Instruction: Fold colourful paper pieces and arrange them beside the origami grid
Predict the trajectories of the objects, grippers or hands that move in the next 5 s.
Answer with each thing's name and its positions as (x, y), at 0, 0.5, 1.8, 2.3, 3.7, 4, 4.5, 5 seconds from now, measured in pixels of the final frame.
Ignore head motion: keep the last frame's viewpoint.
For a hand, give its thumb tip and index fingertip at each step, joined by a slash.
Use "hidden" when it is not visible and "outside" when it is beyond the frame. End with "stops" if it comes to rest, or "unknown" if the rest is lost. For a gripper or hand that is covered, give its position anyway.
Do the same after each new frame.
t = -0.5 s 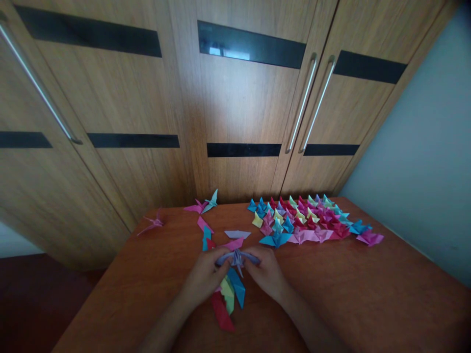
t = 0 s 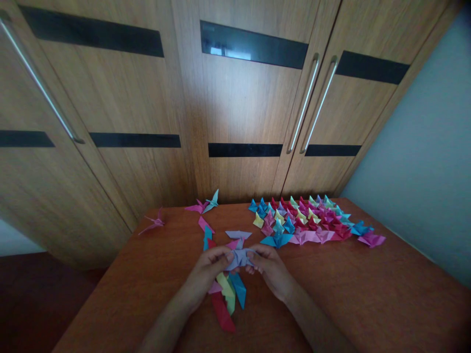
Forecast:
lavender origami crane: (240, 258) (241, 256) (240, 259) (241, 257) (237, 241) (239, 242) (241, 252) (232, 246)
left hand: (235, 254)/(238, 265) (235, 254)/(237, 262) (244, 265)/(247, 268) (239, 260)/(236, 273) (221, 240)/(225, 255) (221, 240)/(229, 258) (235, 255)/(238, 261) (231, 248)/(229, 256)
right hand: (249, 253)/(245, 263) (251, 251)/(248, 258) (248, 258)/(247, 263) (248, 257)/(247, 269) (262, 237)/(259, 250) (263, 236)/(262, 247) (262, 236)/(261, 247) (250, 250)/(249, 252)

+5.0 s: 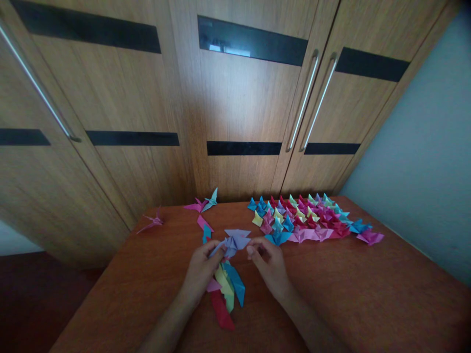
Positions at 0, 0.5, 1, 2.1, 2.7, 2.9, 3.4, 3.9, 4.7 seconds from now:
lavender origami crane: (231, 244) (242, 257) (243, 264) (237, 242) (280, 232) (335, 235) (353, 247) (349, 241) (346, 243)
left hand: (230, 246)/(228, 255) (239, 260)/(242, 264) (227, 273)/(229, 283) (235, 250)/(236, 257) (228, 243)/(235, 256) (231, 245)/(237, 256) stops
right hand: (249, 248)/(248, 250) (251, 249)/(248, 254) (262, 258)/(261, 267) (245, 249)/(245, 248) (288, 240)/(289, 243) (339, 245)/(341, 246) (360, 255)/(361, 255) (355, 249)/(356, 250) (352, 249)/(353, 250)

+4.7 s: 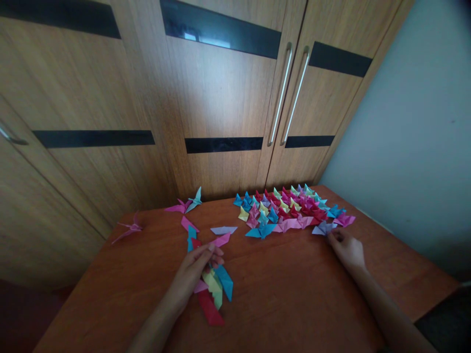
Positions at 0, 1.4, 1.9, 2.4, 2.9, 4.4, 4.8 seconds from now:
mint green origami crane: (194, 201) (194, 201) (194, 201) (194, 201) (197, 199) (213, 220) (223, 227)
bright pink origami crane: (179, 207) (179, 207) (179, 207) (173, 209) (168, 210) (171, 234) (179, 231)
left hand: (216, 246)/(223, 255) (215, 245)/(222, 254) (186, 237)/(186, 230) (197, 207)/(189, 194) (198, 206)/(194, 201) (207, 221)/(214, 223) (218, 229)/(224, 228)
right hand: (329, 234)/(330, 234) (329, 233)/(331, 234) (239, 256)/(238, 259) (226, 250)/(225, 253) (227, 249)/(226, 253) (228, 250)/(226, 254) (238, 234)/(238, 238)

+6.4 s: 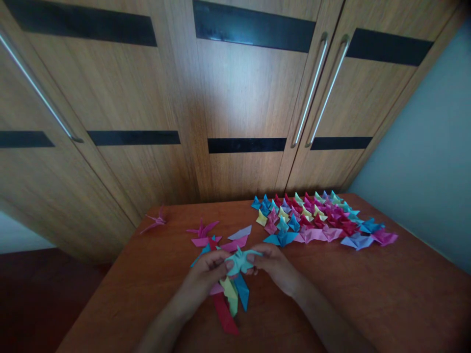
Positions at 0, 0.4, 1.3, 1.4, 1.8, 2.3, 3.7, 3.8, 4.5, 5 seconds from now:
mint green origami crane: (240, 262) (238, 264) (235, 251) (235, 251) (236, 256) (233, 245) (312, 245) (334, 246) stops
left hand: (234, 263)/(236, 271) (223, 269)/(222, 279) (217, 249)/(223, 253) (218, 250)/(219, 256) (224, 255)/(220, 259) (219, 247)/(219, 250) (225, 246)/(228, 254) (226, 248)/(230, 254) (230, 250)/(234, 256) (230, 251)/(233, 257)
right hand: (249, 257)/(245, 266) (262, 253)/(262, 263) (261, 237)/(262, 252) (260, 236)/(260, 250) (251, 243)/(253, 257) (260, 235)/(258, 243) (320, 258)/(320, 257) (341, 259)/(342, 256) (342, 256)/(344, 255) (340, 253)/(343, 253)

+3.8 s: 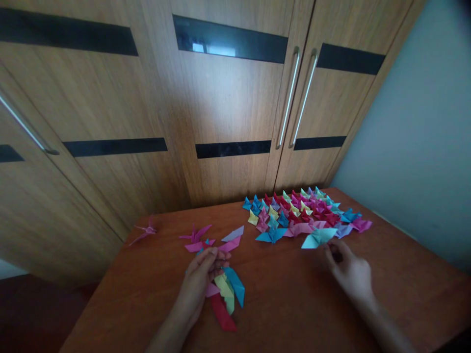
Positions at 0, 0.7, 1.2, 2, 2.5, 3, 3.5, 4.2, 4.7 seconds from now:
left hand: (220, 250)/(224, 256) (224, 252)/(228, 257) (224, 252)/(228, 258) (222, 254)/(225, 258) (221, 253)/(225, 258) (223, 255)/(226, 260) (223, 255)/(226, 261) (190, 242)/(191, 240) (194, 241)/(195, 242)
right hand: (325, 248)/(327, 246) (327, 246)/(329, 245) (326, 243)/(328, 243) (326, 243)/(329, 244) (323, 242)/(327, 243) (324, 243)/(327, 244) (323, 242)/(328, 245) (241, 258)/(241, 266) (234, 266)/(231, 269)

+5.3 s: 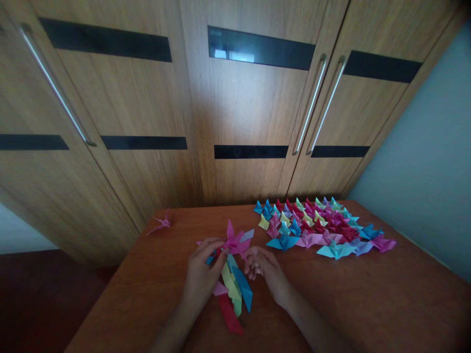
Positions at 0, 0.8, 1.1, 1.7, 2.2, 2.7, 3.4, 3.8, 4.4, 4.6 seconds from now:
bright pink origami crane: (234, 243) (239, 253) (240, 255) (245, 262) (243, 254) (243, 252) (242, 258) (244, 269) stops
left hand: (228, 250)/(230, 247) (233, 260)/(239, 255) (235, 267)/(240, 265) (242, 267)/(240, 274) (233, 256)/(233, 263) (223, 251)/(221, 269) (239, 262)/(239, 269) (240, 268)/(240, 275) (225, 272)/(226, 280) (224, 273)/(225, 283)
right hand: (255, 249)/(244, 261) (247, 259)/(242, 266) (248, 258)/(244, 262) (248, 259)/(246, 266) (259, 250)/(259, 257) (264, 247)/(264, 253) (252, 256)/(249, 255) (250, 266)/(248, 272) (264, 257)/(264, 270) (266, 254)/(267, 268)

